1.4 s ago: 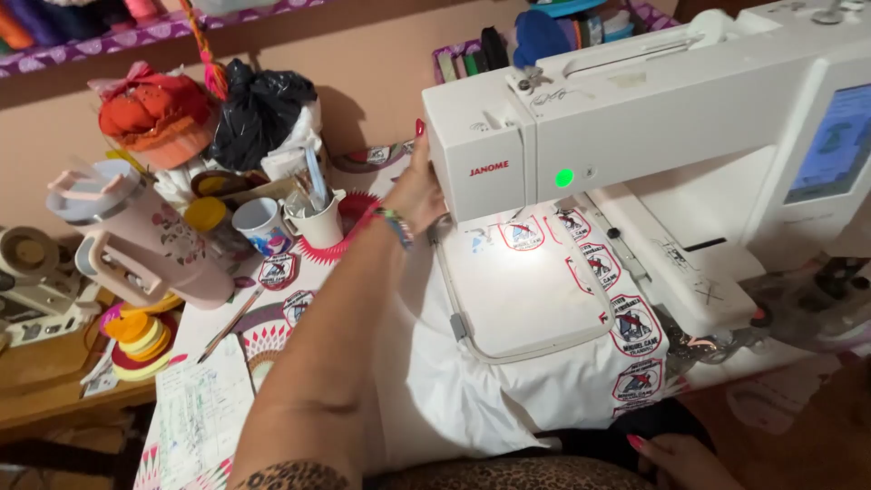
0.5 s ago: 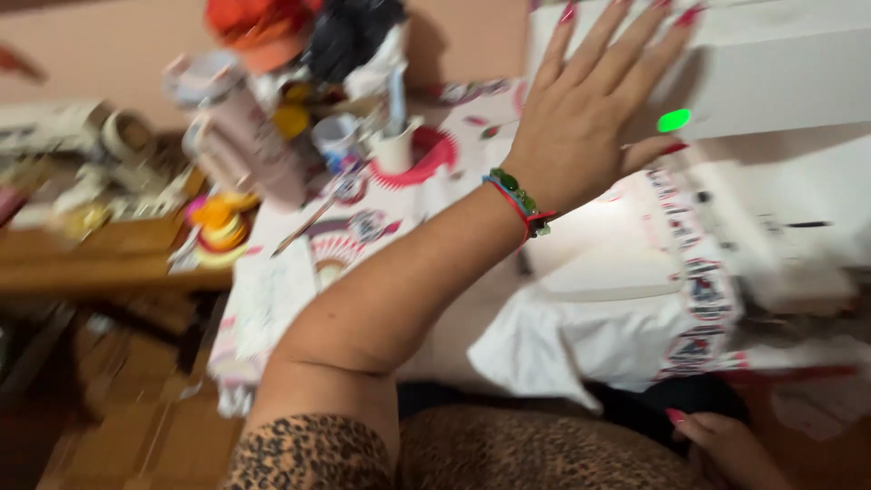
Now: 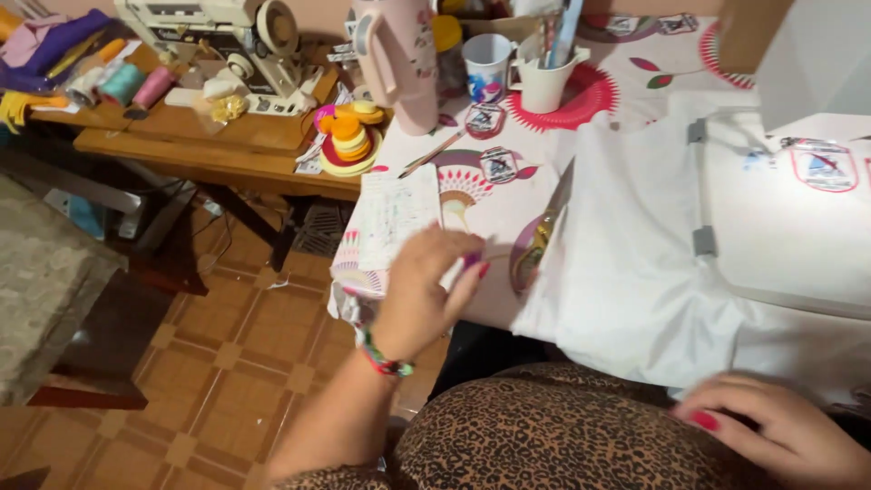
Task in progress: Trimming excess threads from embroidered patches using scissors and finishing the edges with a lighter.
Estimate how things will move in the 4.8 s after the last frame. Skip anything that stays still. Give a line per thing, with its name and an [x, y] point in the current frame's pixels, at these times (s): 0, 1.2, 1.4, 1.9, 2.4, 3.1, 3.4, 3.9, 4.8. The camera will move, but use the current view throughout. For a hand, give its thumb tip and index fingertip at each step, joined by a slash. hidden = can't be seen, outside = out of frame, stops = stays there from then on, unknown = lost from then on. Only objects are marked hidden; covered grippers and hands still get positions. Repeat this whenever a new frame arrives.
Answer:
embroidered shield patch: [499, 166] [514, 158] [521, 171] [528, 226] [537, 242] [517, 235] [543, 243] [528, 237] [545, 230]
purple lighter: [472, 257] [468, 259] [475, 273] [575, 265] [597, 256] [557, 247] [575, 246] [581, 243] [557, 268]
left hand: [485, 263]/[485, 252] [516, 170]/[502, 147] [524, 177]/[520, 171] [509, 214]/[505, 245] [505, 236]/[528, 241] [504, 250]/[528, 214] [527, 258]/[552, 229] [516, 259]/[544, 197] [522, 256]/[553, 206]
right hand: [703, 419]/[676, 418] [486, 272]/[487, 263] [495, 275]/[493, 272] [555, 279]/[554, 272] [550, 258]/[552, 264] [543, 255]/[537, 256] [552, 251]/[557, 248] [564, 242]/[555, 249] [539, 246]/[532, 254]

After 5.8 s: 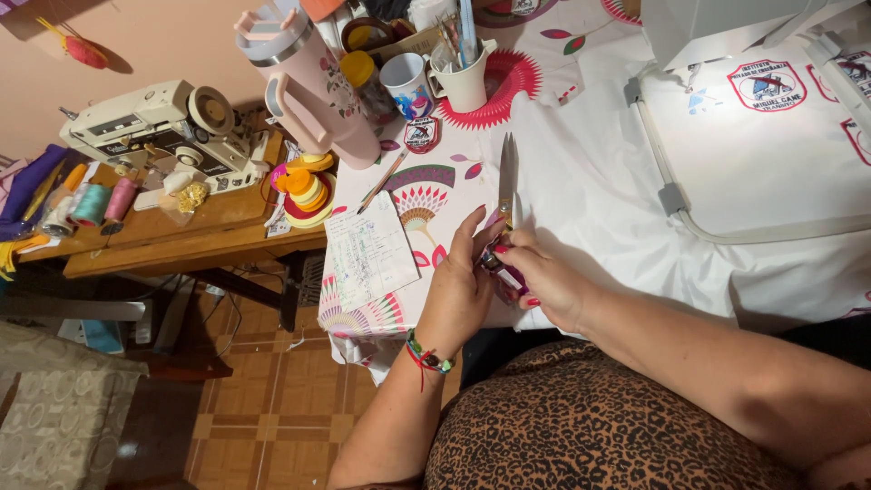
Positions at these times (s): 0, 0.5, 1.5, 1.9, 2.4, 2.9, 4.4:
embroidered shield patch: [487, 237] [486, 239] [476, 253] [480, 244] [477, 240] stops
purple lighter: [505, 275] [501, 273] [520, 258] [521, 245] [498, 281] [490, 279] [497, 272]
left hand: [479, 274]/[486, 205] [487, 284]/[485, 208] [473, 277]/[460, 202] [471, 253]/[479, 229] [459, 260]/[471, 219] [463, 270]/[473, 222] [455, 270]/[461, 221]

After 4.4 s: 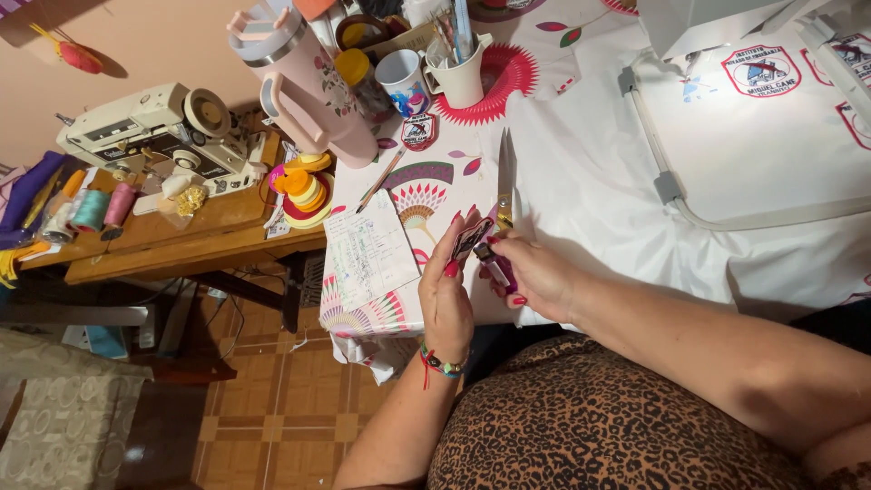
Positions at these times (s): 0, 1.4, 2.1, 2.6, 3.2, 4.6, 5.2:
embroidered shield patch: [472, 238] [472, 241] [476, 241] [478, 241] [475, 243] [516, 283] [554, 299]
purple lighter: [497, 268] [511, 256] [510, 258] [501, 270] [511, 256] [572, 313] [574, 333]
left hand: [455, 267]/[460, 217] [451, 265]/[459, 220] [461, 268]/[469, 221] [458, 265]/[467, 221] [458, 269]/[468, 224] [512, 271]/[529, 258] [551, 295]/[571, 271]
right hand: [488, 247]/[490, 249] [500, 214]/[501, 239] [505, 231]/[503, 238] [491, 244]/[491, 246] [504, 225]/[506, 231] [560, 276]/[550, 312] [561, 310]/[555, 322]

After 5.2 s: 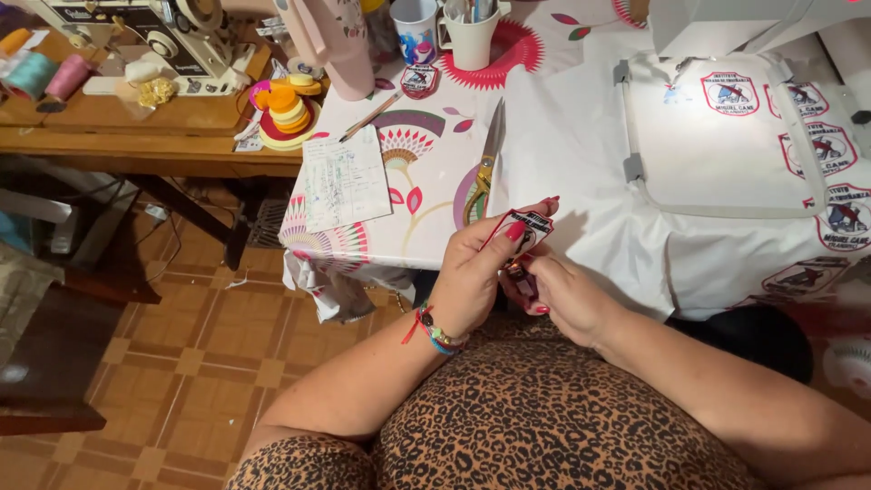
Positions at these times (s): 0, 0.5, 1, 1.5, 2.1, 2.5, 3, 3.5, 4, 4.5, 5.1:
embroidered shield patch: [521, 231] [516, 235] [513, 238] [507, 239] [509, 243] [511, 244] [506, 238] [506, 222] [504, 227] stops
purple lighter: [525, 283] [526, 278] [532, 274] [532, 282] [537, 270] [544, 263] [559, 246] [531, 277] [524, 270] [525, 269] [531, 267]
left hand: [521, 225]/[542, 210] [514, 228]/[534, 219] [509, 233]/[531, 226] [505, 229]/[524, 220] [505, 235]/[526, 229] [508, 233]/[529, 231] [520, 246]/[536, 235] [501, 227]/[523, 198] [498, 230]/[526, 207] stops
right hand: [518, 261]/[511, 270] [519, 246]/[527, 257] [535, 247]/[526, 248] [524, 254]/[517, 262] [539, 243]/[528, 239] [548, 237]/[534, 237] [528, 242]/[533, 245] [527, 238]/[516, 267] [525, 243]/[517, 247] [530, 245]/[521, 243] [537, 244]/[527, 243]

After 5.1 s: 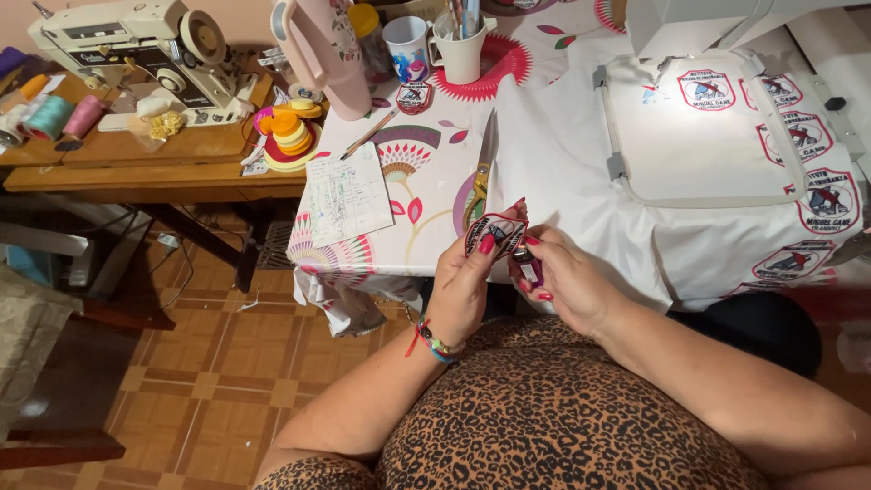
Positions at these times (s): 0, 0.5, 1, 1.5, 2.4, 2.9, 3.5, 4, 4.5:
purple lighter: [528, 268] [535, 264] [539, 246] [516, 282] [517, 275] [527, 273] [525, 279] [509, 277] [516, 271]
left hand: [490, 237]/[511, 211] [492, 238]/[516, 218] [504, 239]/[515, 228] [498, 228]/[518, 208] [498, 233]/[521, 210] [494, 230]/[516, 216] [485, 229]/[505, 204] [485, 227]/[511, 213] [484, 229]/[506, 212]
right hand: [532, 246]/[523, 246] [536, 237]/[525, 240] [514, 232]/[516, 240] [512, 259]/[510, 267] [521, 256]/[511, 255] [526, 240]/[521, 251] [520, 243]/[512, 266] [509, 251]/[511, 253] [519, 246]/[510, 245]

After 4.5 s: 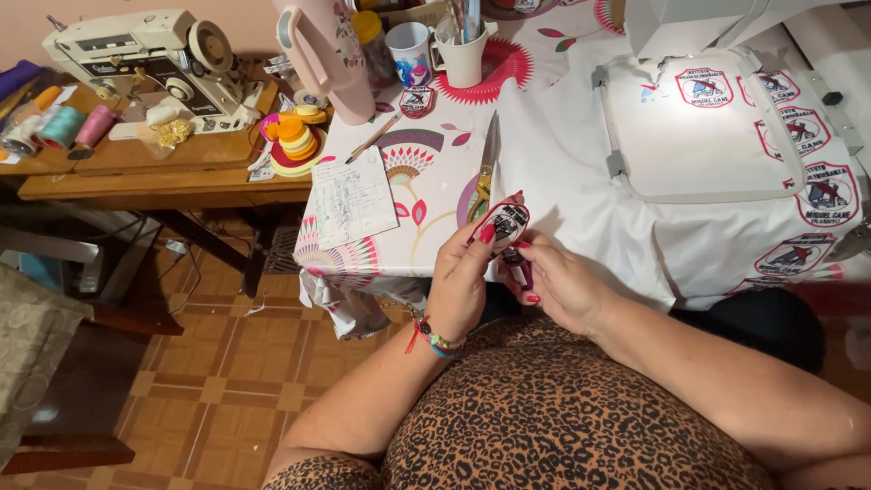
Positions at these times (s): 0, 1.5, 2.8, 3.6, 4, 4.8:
embroidered shield patch: [502, 225] [497, 244] [495, 233] stops
purple lighter: [519, 269] [545, 240] [516, 277] [521, 273] [526, 269] [541, 251]

